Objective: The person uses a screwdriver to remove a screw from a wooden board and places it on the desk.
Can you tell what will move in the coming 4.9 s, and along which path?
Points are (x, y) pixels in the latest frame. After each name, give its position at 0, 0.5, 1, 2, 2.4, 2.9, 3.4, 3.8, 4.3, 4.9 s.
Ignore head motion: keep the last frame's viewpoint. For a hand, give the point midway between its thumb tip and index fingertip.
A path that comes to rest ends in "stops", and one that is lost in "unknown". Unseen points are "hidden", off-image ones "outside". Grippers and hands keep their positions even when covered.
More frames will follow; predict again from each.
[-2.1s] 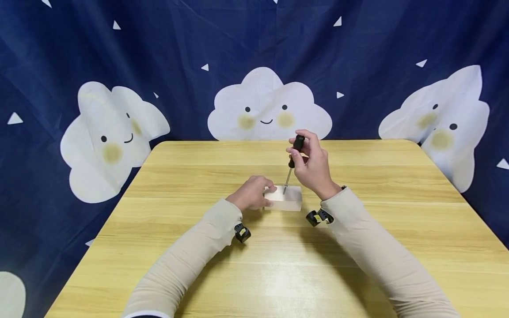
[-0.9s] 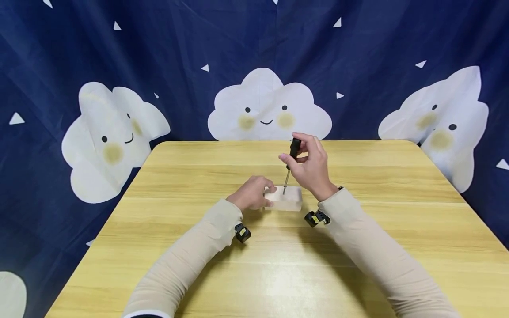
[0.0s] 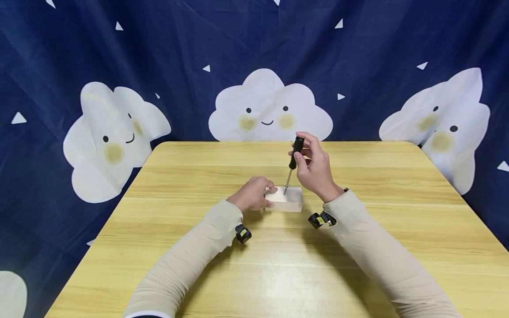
black-handled screwdriver: (294, 161) (295, 161) (300, 158) (311, 158) (317, 158) (320, 163) (321, 167) (322, 167) (324, 166) (327, 170)
small metal screw: (286, 191) (285, 191) (287, 191) (287, 191) (287, 191) (287, 191) (287, 189) (287, 188) (271, 183) (253, 183)
left hand: (274, 200) (274, 200) (274, 200) (274, 200) (277, 199) (283, 190) (290, 188) (288, 189) (272, 185) (254, 186)
right hand: (295, 142) (297, 142) (302, 140) (315, 140) (321, 140) (324, 148) (324, 154) (326, 153) (327, 151) (332, 160)

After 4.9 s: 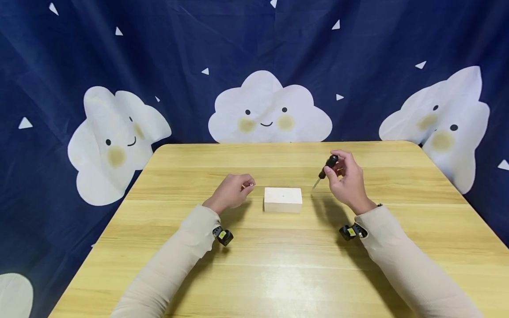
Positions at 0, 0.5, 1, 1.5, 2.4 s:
black-handled screwdriver: (325, 170) (319, 177) (318, 182) (314, 186) (313, 192)
left hand: (253, 187) (249, 189) (245, 196) (244, 202) (243, 208)
right hand: (329, 161) (322, 176) (319, 186) (314, 198) (312, 210)

